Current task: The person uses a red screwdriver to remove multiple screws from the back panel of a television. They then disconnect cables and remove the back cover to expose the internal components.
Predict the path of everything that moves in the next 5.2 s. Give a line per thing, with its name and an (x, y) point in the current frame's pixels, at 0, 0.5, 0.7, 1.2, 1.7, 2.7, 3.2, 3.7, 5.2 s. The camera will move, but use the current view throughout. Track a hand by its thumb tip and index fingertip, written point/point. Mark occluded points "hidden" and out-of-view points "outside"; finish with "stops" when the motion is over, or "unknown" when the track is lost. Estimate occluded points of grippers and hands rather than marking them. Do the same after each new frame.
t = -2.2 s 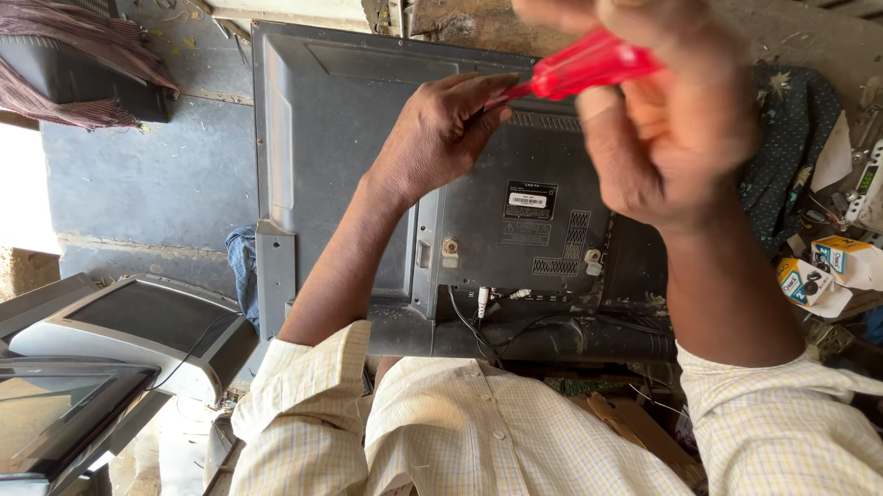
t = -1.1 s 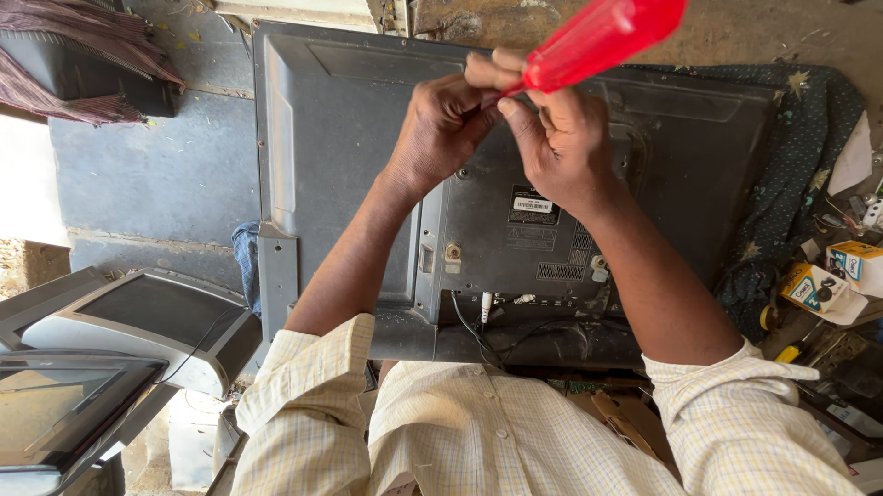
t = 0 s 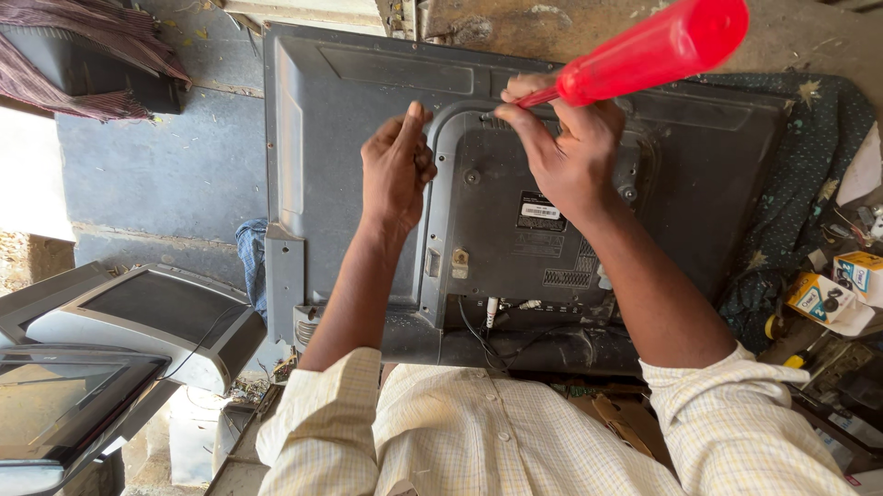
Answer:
red screwdriver: (593, 79) (583, 83) (599, 83) (677, 109) (650, 111) (620, 117) (757, 116) outside outside
small dark screw: (484, 117) (464, 125) (466, 127) (462, 134) (464, 140) hidden hidden hidden hidden
left hand: (418, 102)/(436, 116) (410, 128)/(426, 142) (410, 132)/(428, 145) (418, 135)/(439, 138) (455, 136)/(458, 127) (478, 122)/(497, 110) (484, 89)/(487, 114) (578, 108)/(588, 108) (777, 169)/(773, 149)
right hand: (501, 100)/(511, 71) (490, 113)/(497, 84) (509, 112)/(509, 78) (543, 123)/(555, 83) (527, 130)/(541, 95) (510, 126)/(520, 91) (583, 121)/(615, 91) (801, 122)/(870, 96) outside

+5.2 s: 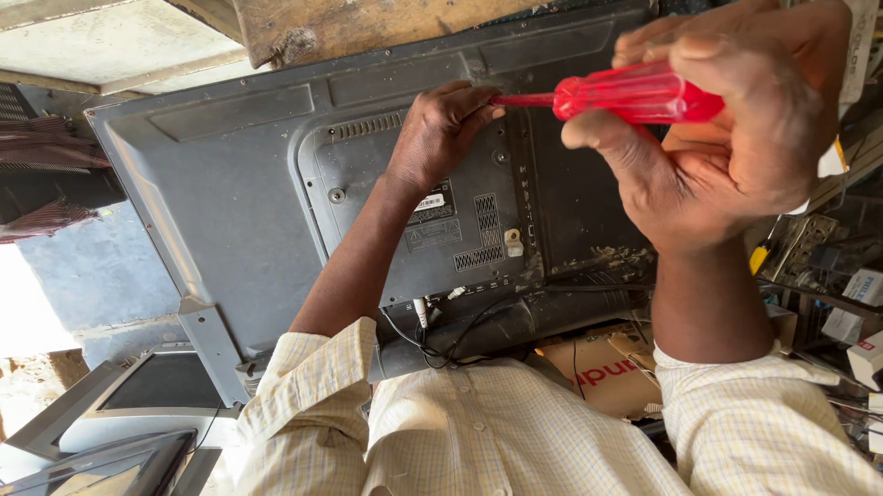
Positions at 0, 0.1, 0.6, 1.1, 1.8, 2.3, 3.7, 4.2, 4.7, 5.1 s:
red screwdriver: (586, 98) (577, 114) (625, 134) (662, 114) (610, 60) (617, 67) (675, 97) (660, 121) (680, 110) (689, 81)
left hand: (501, 112)/(496, 92) (501, 116)/(496, 96) (532, 138)/(541, 103) (548, 128)/(561, 93) (537, 107)/(536, 86) (533, 103)/(531, 91) (562, 118)/(544, 105) (536, 134)/(538, 92) (550, 124)/(558, 93) (552, 118)/(561, 87)
right hand: (577, 124)/(705, 46) (578, 134)/(689, 56) (617, 159)/(762, 92) (649, 132)/(813, 44) (532, 109)/(561, 88) (527, 96)/(548, 62) (648, 107)/(777, 45) (690, 121)/(779, 78) (702, 115)/(783, 55) (699, 74)/(765, 1)

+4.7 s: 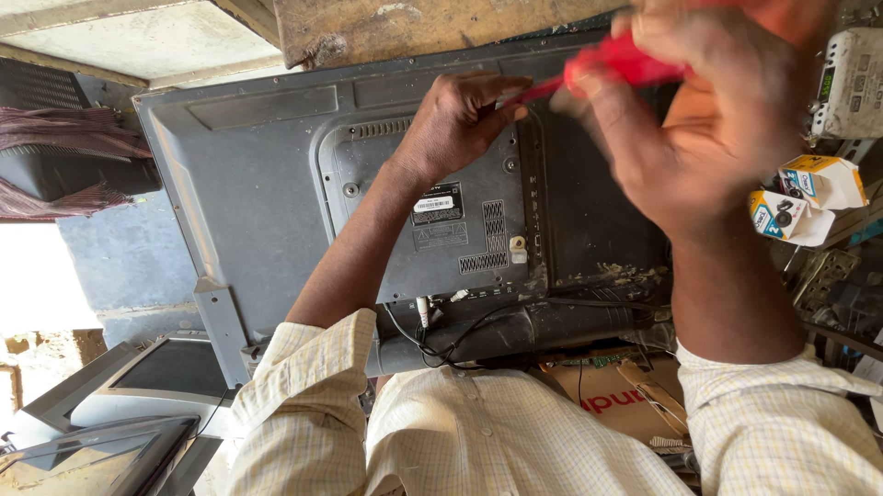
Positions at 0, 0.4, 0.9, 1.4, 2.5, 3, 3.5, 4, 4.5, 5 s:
red screwdriver: (590, 72) (600, 46) (584, 31) (603, 32) (600, 42) (627, 69) (692, 156) (755, 206) (725, 184) (720, 187)
small dark screw: hidden hidden hidden hidden (459, 73) (455, 81) (469, 142) hidden hidden hidden
left hand: (524, 111)/(532, 83) (526, 106)/(535, 78) (524, 86)/(515, 78) (463, 74)/(460, 82) (441, 128)/(467, 146) (440, 133)/(465, 149) (460, 143)/(481, 144) (493, 172)/(500, 184) (496, 206)/(511, 198) (488, 204)/(508, 199)
right hand: (614, 79)/(667, 18) (613, 43)/outside (509, 76)/(540, 43) (502, 69)/(516, 36) (500, 73)/(515, 22) (519, 78)/(534, 24) (570, 145)/(610, 95) (651, 176)/(694, 160) (612, 155)/(638, 143) (610, 155)/(635, 143)

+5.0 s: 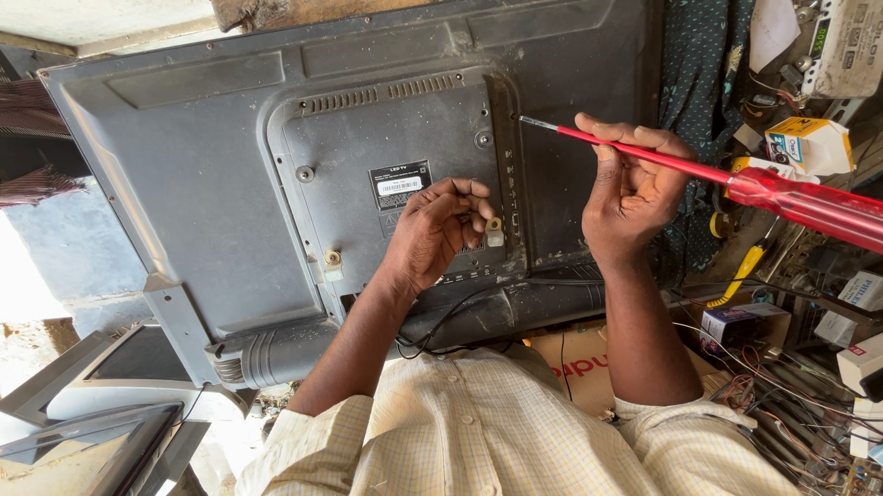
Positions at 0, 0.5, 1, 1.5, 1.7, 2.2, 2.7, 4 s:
red screwdriver: (738, 183) (716, 171) (663, 206) (700, 232) (689, 212) (715, 180) (705, 169) (714, 158)
small dark screw: (519, 117) (519, 117) hidden hidden hidden (550, 151) (535, 138) (535, 129)
left hand: (462, 199)/(485, 193) (483, 176)/(485, 185) (559, 166)/(549, 146) (568, 171)/(559, 148) (560, 166)/(560, 141) (485, 127)/(476, 107) (482, 131)/(473, 112) (474, 138)/(469, 129)
right hand: (604, 142)/(636, 129) (585, 140)/(608, 124) (573, 192)/(697, 143) (662, 267)/(842, 252) (710, 242)/(860, 209) (727, 206)/outside (721, 184)/outside (734, 170)/outside

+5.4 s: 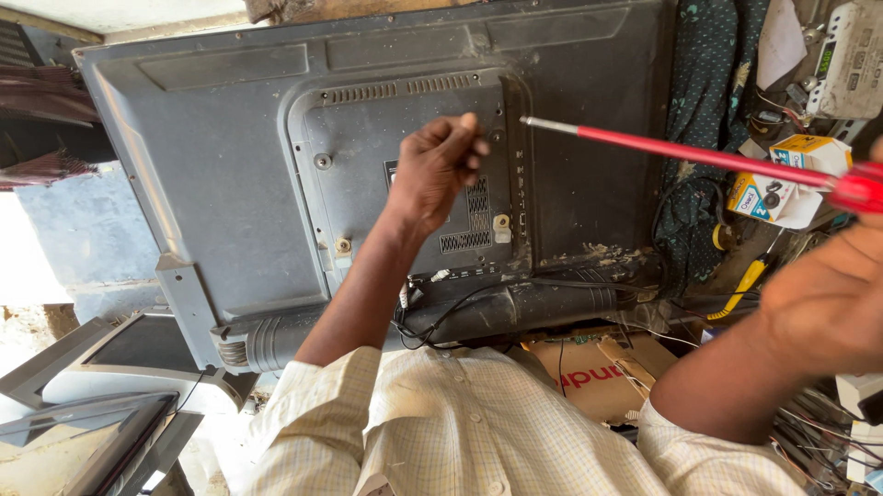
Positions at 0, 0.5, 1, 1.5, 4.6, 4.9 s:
red screwdriver: hidden (742, 137) (732, 129) (680, 130) hidden (589, 146)
left hand: (471, 124)/(481, 130) (447, 150)/(465, 136) (442, 148)/(463, 137) (484, 107)/(489, 127) (451, 205)/(462, 205) (445, 188)/(461, 190)

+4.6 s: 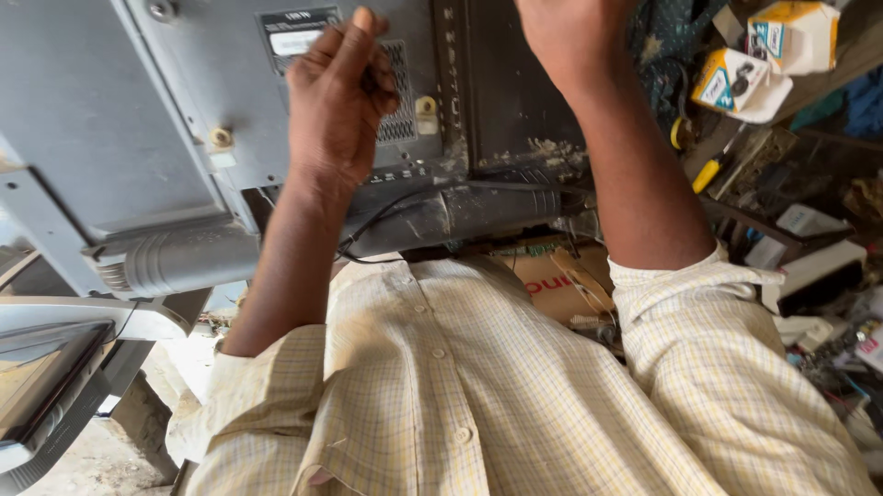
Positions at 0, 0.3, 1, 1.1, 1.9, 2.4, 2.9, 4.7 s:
red screwdriver: hidden outside (824, 31) (797, 88) (736, 368) (735, 338) (695, 293) hidden
left hand: (366, 10)/(388, 21) outside outside (462, 29)/(484, 28) (533, 175)/(531, 192) (514, 154)/(531, 155) (524, 129)/(533, 144) (33, 291)/(46, 302)

